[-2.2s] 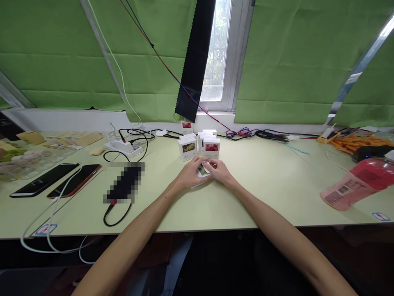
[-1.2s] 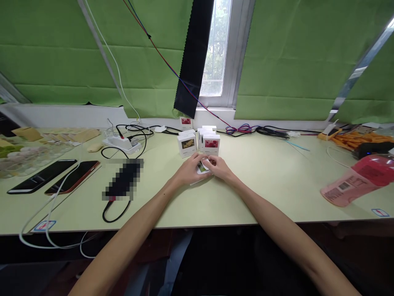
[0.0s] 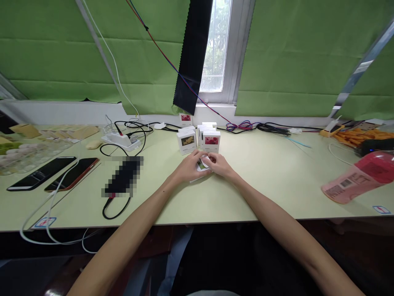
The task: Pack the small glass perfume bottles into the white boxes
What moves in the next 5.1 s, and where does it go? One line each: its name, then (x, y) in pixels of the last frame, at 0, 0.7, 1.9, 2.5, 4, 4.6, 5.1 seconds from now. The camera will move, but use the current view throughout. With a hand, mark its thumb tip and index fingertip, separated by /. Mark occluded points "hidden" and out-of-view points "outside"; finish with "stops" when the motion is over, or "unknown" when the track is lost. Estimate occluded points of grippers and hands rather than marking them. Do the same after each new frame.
white perfume box with green picture: (203, 165) (202, 165) (201, 163) (202, 158) (202, 157) (200, 158) (200, 160)
left hand: (212, 171)/(211, 156) (212, 170)/(211, 157) (210, 168)/(207, 152) (209, 162)/(203, 147) (207, 160)/(204, 150) (206, 157)/(200, 146) (204, 155)/(196, 143)
right hand: (202, 158)/(209, 163) (202, 157)/(209, 164) (203, 157)/(205, 164) (209, 147)/(207, 150) (210, 146)/(211, 152) (206, 148)/(204, 148) (207, 147)/(200, 152)

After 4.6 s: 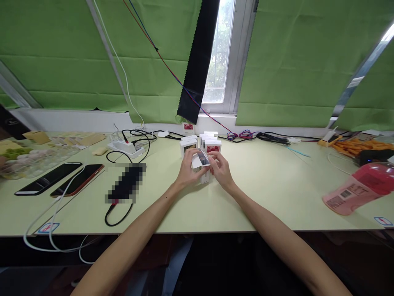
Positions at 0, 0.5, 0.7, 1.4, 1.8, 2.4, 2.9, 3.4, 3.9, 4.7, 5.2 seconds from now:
left hand: (208, 165)/(202, 154) (207, 163)/(199, 151) (206, 163)/(199, 151) (203, 161)/(199, 153) stops
right hand: (209, 157)/(207, 157) (210, 156)/(202, 160) (210, 155)/(202, 159) (204, 161)/(202, 158) stops

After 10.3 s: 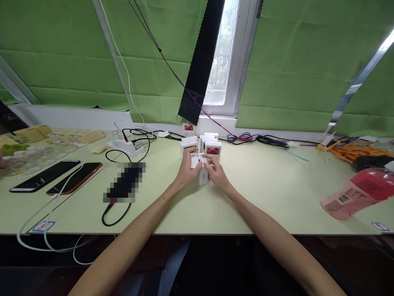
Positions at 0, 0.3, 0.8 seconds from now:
left hand: (201, 161)/(198, 151) (200, 158)/(196, 149) (194, 155)/(193, 146)

